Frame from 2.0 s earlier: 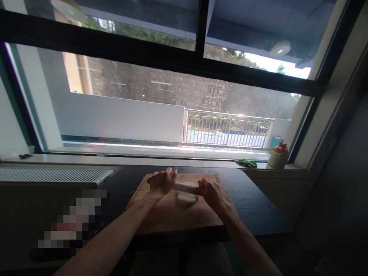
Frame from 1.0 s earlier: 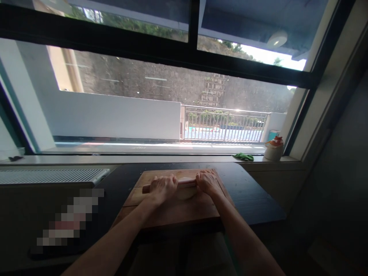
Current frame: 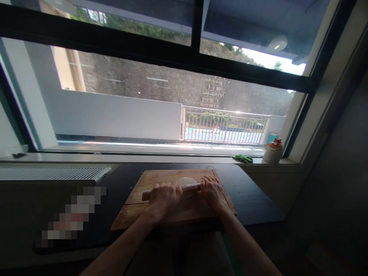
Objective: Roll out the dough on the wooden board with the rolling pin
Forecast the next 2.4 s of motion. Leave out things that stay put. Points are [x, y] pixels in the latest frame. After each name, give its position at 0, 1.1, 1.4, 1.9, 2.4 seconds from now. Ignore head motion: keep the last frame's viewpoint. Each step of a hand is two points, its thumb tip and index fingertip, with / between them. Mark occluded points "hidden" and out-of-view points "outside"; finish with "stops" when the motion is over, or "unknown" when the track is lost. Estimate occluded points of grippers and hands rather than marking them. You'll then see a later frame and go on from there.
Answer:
left hand: [180, 186]/[176, 188] [181, 180]/[176, 184] [184, 189]/[177, 189] [183, 180]/[178, 176] [183, 176]/[179, 171]

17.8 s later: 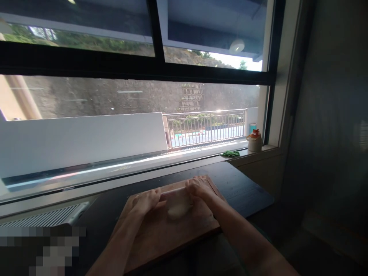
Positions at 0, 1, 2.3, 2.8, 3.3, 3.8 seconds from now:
wooden rolling pin: [170, 195] [172, 200] [170, 196] [172, 209] [171, 200] [171, 207]
left hand: [159, 189]/[157, 196] [162, 203]/[163, 200] [163, 191]/[163, 193] [161, 206]/[161, 205] [162, 201]/[163, 199] [161, 205]/[162, 200]
right hand: [188, 183]/[191, 187] [188, 188]/[190, 193] [187, 180]/[189, 186] [191, 200]/[190, 199] [186, 185]/[190, 191] [188, 195]/[190, 198]

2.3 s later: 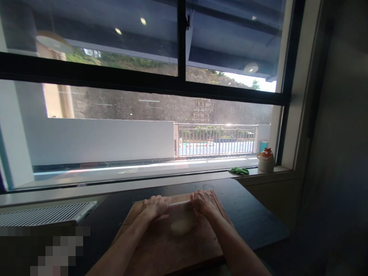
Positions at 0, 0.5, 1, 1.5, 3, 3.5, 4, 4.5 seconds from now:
wooden rolling pin: [175, 207] [176, 222] [176, 212] [176, 220] [177, 221] [179, 210] [179, 222] [179, 213]
left hand: [169, 201]/[168, 203] [166, 217]/[166, 215] [167, 212]/[169, 210] [166, 216]/[167, 211] [167, 219]/[169, 215] [174, 203]/[171, 207] [166, 222]/[169, 212] [172, 208]/[172, 209]
right hand: [194, 192]/[196, 200] [197, 216]/[196, 215] [193, 198]/[196, 205] [195, 210]/[195, 213] [198, 214]/[198, 218] [198, 197]/[199, 205] [198, 219]/[197, 218] [199, 202]/[201, 210]

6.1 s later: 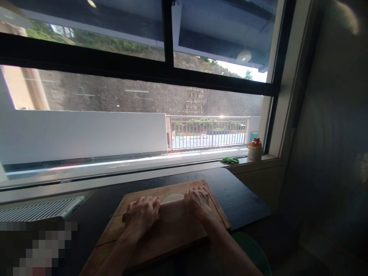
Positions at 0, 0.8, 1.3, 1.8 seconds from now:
right hand: [189, 191]/[189, 198] [189, 189]/[190, 195] [190, 199]/[190, 205] [189, 193]/[190, 200]

